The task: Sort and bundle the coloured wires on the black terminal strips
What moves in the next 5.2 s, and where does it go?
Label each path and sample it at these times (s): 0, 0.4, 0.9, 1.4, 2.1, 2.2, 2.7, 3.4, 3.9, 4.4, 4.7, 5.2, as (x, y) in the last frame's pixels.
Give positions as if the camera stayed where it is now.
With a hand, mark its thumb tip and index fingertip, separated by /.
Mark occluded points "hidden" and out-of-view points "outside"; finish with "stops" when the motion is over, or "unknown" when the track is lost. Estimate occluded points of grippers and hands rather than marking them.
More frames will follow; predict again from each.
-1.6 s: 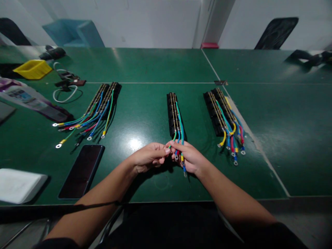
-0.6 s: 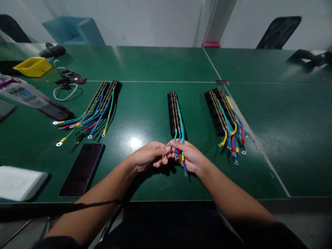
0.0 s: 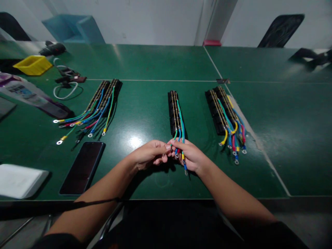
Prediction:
left hand: (173, 146)/(171, 155) (172, 147)/(172, 155) (173, 147)/(171, 155) (172, 151)/(168, 157) (170, 160)/(166, 153) (168, 155)/(166, 152) (166, 151)/(161, 153) (166, 153)/(162, 153) (167, 152)/(162, 154) (166, 152)/(162, 154) (166, 155)/(162, 154) (166, 152)/(162, 154)

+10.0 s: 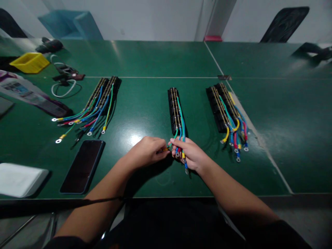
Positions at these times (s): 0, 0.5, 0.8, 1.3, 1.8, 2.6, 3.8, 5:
left hand: (168, 152)/(162, 153) (168, 152)/(163, 153) (168, 151)/(162, 154) (169, 151)/(162, 154) (169, 150)/(163, 152) (173, 146)/(170, 153) stops

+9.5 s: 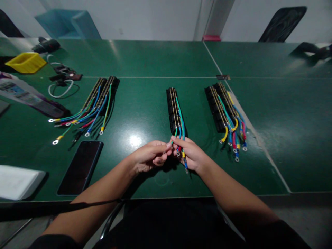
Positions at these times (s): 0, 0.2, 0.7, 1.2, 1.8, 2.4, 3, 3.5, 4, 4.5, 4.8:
left hand: (173, 144)/(170, 154) (173, 144)/(169, 153) (174, 146)/(172, 154) (172, 146)/(169, 154) (172, 150)/(166, 152) (168, 153)/(165, 151) (166, 150)/(162, 152) stops
right hand: (170, 136)/(174, 144) (170, 136)/(174, 143) (170, 136)/(173, 142) (169, 137)/(170, 142) (170, 137)/(171, 143) (171, 135)/(172, 142) (169, 137)/(170, 142) stops

